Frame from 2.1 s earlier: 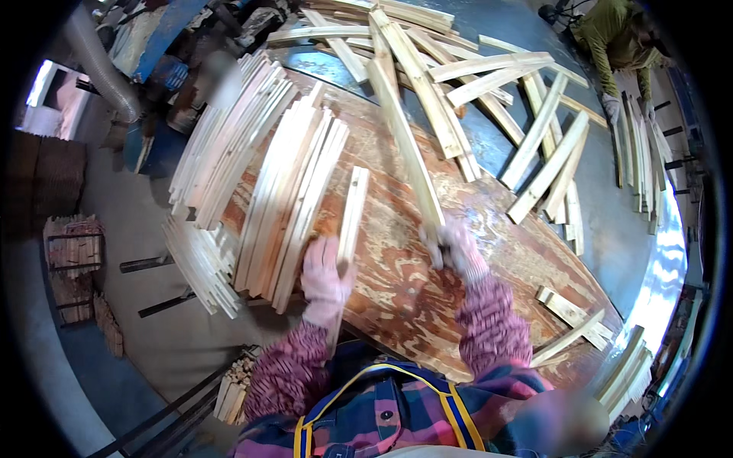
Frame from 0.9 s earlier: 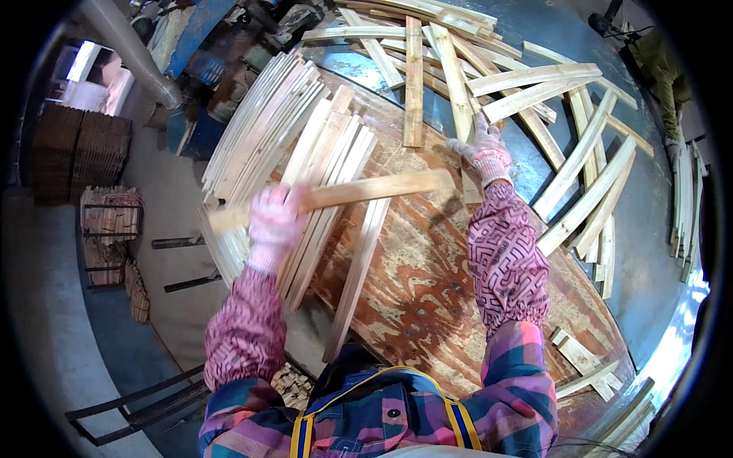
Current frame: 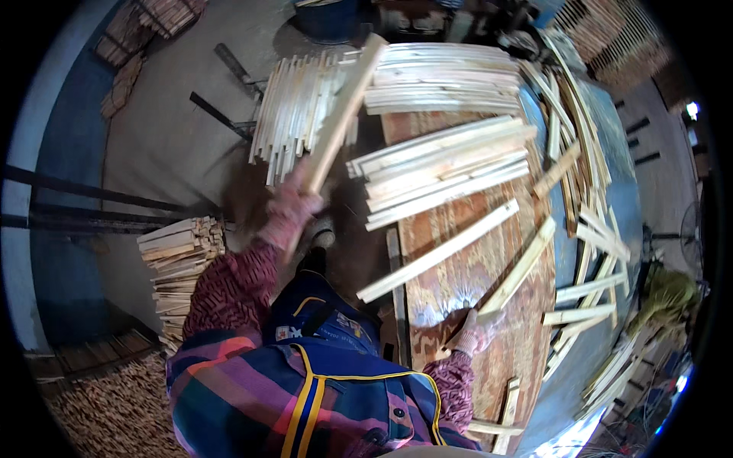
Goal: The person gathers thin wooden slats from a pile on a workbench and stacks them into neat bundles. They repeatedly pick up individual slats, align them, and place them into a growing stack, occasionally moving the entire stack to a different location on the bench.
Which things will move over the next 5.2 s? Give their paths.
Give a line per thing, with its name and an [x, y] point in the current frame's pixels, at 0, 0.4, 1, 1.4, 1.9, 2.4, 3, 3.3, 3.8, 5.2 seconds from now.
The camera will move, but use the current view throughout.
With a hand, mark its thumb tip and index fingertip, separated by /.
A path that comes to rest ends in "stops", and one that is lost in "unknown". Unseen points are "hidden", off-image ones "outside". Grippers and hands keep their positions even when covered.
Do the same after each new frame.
tan wooden slat: [338, 128] [321, 117] hidden hidden hidden hidden hidden hidden hidden hidden
pair of pale wooden slats: [513, 278] [496, 261] [492, 270] [489, 276] [492, 297] [504, 273] [498, 240] [524, 252] stops
pale flat wooden slat: hidden hidden hidden hidden hidden [581, 243] [586, 237] [543, 276] hidden hidden
long pale wooden slat: hidden hidden hidden hidden hidden hidden [583, 207] [583, 207] [540, 206] [513, 278]
left hand: [315, 198]/[308, 157] [326, 129]/[321, 127] [365, 125]/[360, 125] [312, 187]/[316, 183] [441, 327]/[451, 297] [442, 311]/[450, 284] [404, 292]/[419, 256] [422, 301]/[440, 259] [428, 301]/[447, 266] [582, 226]/[579, 213]
right hand: [473, 311]/[506, 312] [454, 296]/[485, 310] [450, 299]/[485, 312] [442, 303]/[476, 315] [462, 306]/[455, 299] [455, 300]/[458, 285] [567, 228]/[561, 234] [486, 290]/[490, 290] [540, 201]/[560, 217] [539, 302]/[537, 295]

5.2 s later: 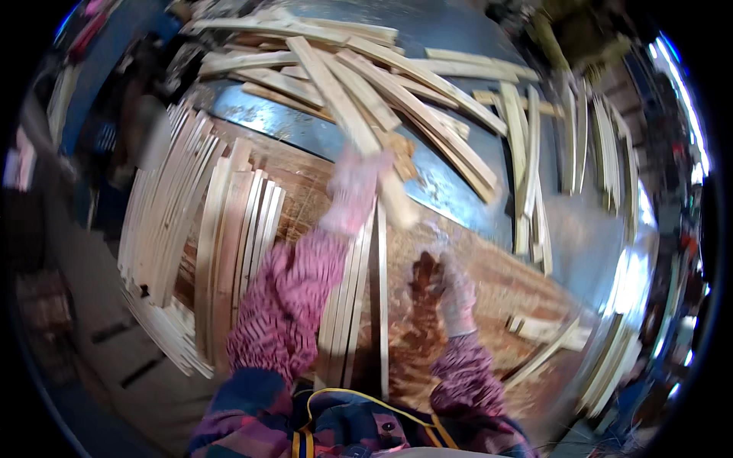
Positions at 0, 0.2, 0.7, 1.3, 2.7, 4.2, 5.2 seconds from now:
long pale wooden slat: [383, 295] [383, 295] [377, 290] [364, 285] [364, 285] hidden hidden
light wooden slat: [349, 124] [479, 226] [548, 343] [548, 343] hidden hidden hidden
pale wooden slat pair: [366, 89] [366, 89] [366, 89] [391, 109] [417, 324] hidden hidden
broad pale wooden slat: hidden hidden hidden hidden [416, 195] [157, 345] hidden
knotted pale wooden slat: hidden hidden hidden hidden [366, 171] [304, 168] [305, 230]
left hand: [390, 156]/[376, 139] [443, 350]/[437, 326] [385, 319]/[361, 289] [367, 330]/[346, 302] [390, 360]/[370, 338] [175, 360]/[165, 355] [174, 318]/[171, 313]
right hand: [442, 269]/[436, 258] [449, 277]/[474, 245] [471, 274]/[497, 254] [418, 150]/[423, 122] [427, 269]/[431, 270] [315, 232]/[316, 223] [312, 298]/[294, 288]

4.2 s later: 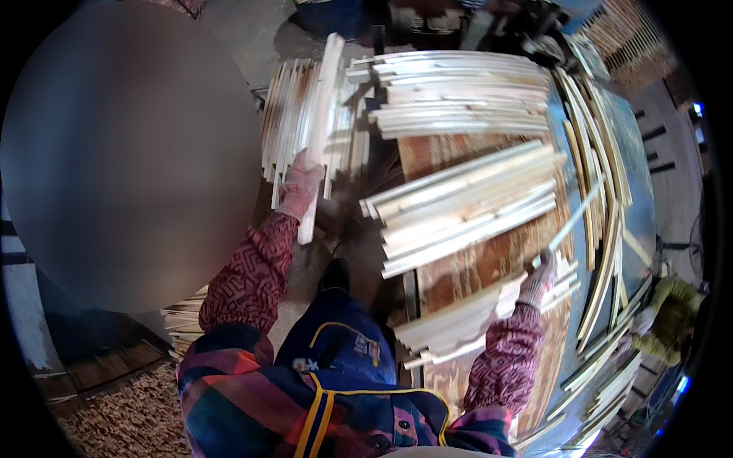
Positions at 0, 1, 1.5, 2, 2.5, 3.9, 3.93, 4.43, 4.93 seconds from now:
knotted pale wooden slat: [573, 220] [552, 247] [487, 241] [475, 239] [476, 248] [468, 234] stops
long cream wooden slat: hidden hidden hidden hidden [609, 283] [519, 331] [520, 330] [535, 320] [535, 320]
long blond wooden slat: hidden hidden hidden hidden hidden hidden hidden [607, 254] [541, 324]
left hand: [319, 166]/[309, 149] [344, 141]/[340, 133] [468, 290]/[474, 245] [445, 270]/[441, 259] [448, 294]/[443, 268] [439, 281]/[436, 262] [442, 283]/[439, 263] [446, 286]/[438, 262] [543, 308]/[556, 294]
right hand: [550, 253]/[548, 248] [530, 283]/[521, 265] [419, 344]/[438, 324] [498, 353]/[503, 346] [576, 328]/[596, 330] [478, 342]/[474, 340] [477, 342]/[477, 340] [587, 304]/[594, 305] [505, 402]/[511, 398]

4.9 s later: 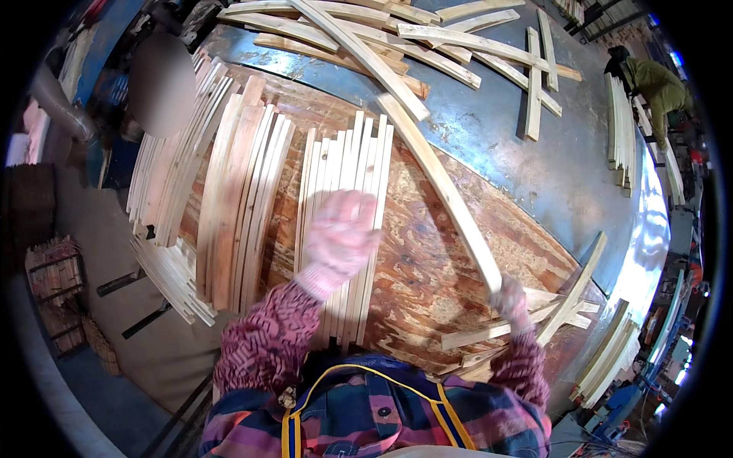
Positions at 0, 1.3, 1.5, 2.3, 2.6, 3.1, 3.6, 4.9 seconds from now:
long thin wooden slat: hidden [299, 33] [338, 35] [391, 238] [391, 238] hidden hidden hidden
long tan wooden slat: hidden hidden hidden [391, 55] [382, 44] [309, 176] [297, 224] hidden
bundle of aligned slats: [344, 223] [344, 223] [344, 223] [344, 223] [344, 223] [344, 223] [344, 223] [367, 251]
left hand: [344, 231]/[353, 195] [271, 249]/[261, 227] [272, 244]/[262, 221] [325, 254]/[289, 232] [327, 260]/[295, 235] [281, 209]/[278, 190] [271, 254]/[252, 229] [342, 226]/[321, 209]
right hand: [489, 290]/[493, 280] [324, 53]/[327, 29] [383, 65]/[389, 58] [406, 206]/[408, 198] [452, 106]/[456, 90] [397, 113]/[393, 82] [420, 104]/[421, 101] [403, 225]/[428, 231]

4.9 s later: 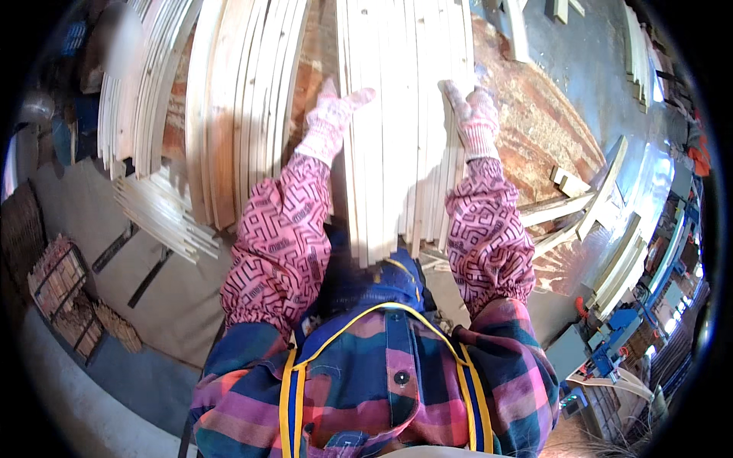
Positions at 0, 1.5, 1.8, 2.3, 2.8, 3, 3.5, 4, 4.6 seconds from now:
bundle of aligned slats: [403, 120] [438, 173] [445, 180] [445, 180] [447, 173] [452, 179] [442, 192] [478, 195] [534, 234]
wooden offcut strip: hidden [540, 203] [543, 207] [541, 235] [549, 258] [549, 258] [549, 258] [549, 258] hidden
left hand: [371, 93]/[336, 82] [348, 182]/[362, 154] [362, 191]/[353, 165] [366, 188]/[350, 162] [399, 163]/[366, 128] [401, 166]/[366, 130] [404, 163]/[370, 126] [432, 186]/[423, 148] [475, 246]/[476, 215]
right hand: [445, 88]/[467, 100] [475, 228]/[478, 205] [525, 179]/[538, 165] [542, 214]/[554, 201] [449, 222]/[496, 204] [465, 225]/[494, 208] [457, 213]/[479, 205] [487, 225]/[505, 214] [537, 253]/[553, 259]

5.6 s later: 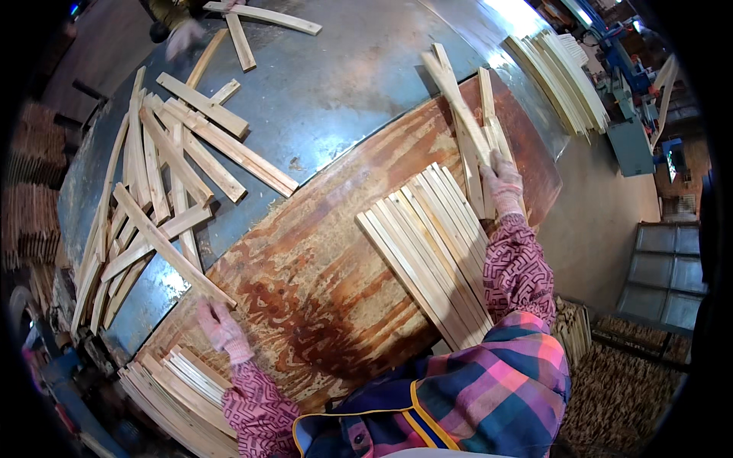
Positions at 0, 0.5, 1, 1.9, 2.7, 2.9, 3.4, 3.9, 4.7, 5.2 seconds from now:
yellowish wooden slat: [449, 82] [451, 100] [409, 118] [308, 157] [216, 157] [220, 175] [323, 248] [281, 337] [276, 354] [279, 344]
slim yellowish wooden slat: [460, 111] [518, 151] [518, 151] hidden hidden hidden hidden hidden hidden hidden
honey-toned wooden slat: [170, 248] [163, 243] [172, 260] [172, 260] [168, 236] [183, 256] [265, 367] [276, 384] [273, 385] [275, 372]
brown wooden slat: hidden hidden hidden [148, 221] [203, 246] [216, 252] [245, 263] [281, 290] [275, 367] [274, 356]
wide whitish wooden slat: hidden hidden hidden [144, 266] [144, 266] [144, 266] [248, 314] [253, 312] [254, 317] [274, 341]
left hand: [216, 303]/[203, 298] [227, 299]/[210, 291] [278, 329]/[260, 320] [322, 343]/[306, 322] [215, 291]/[184, 287] [238, 306]/[213, 300] [311, 410]/[299, 379] [324, 400]/[323, 386] [330, 397]/[311, 386] [330, 391]/[297, 386]
right hand: [486, 170]/[496, 152] [466, 163]/[477, 153] [431, 185]/[427, 182] [390, 286]/[389, 274] [207, 217]/[198, 172] [220, 242]/[204, 196] [359, 326]/[345, 294] [307, 359]/[298, 344] [312, 333]/[290, 312] [321, 357]/[318, 359]

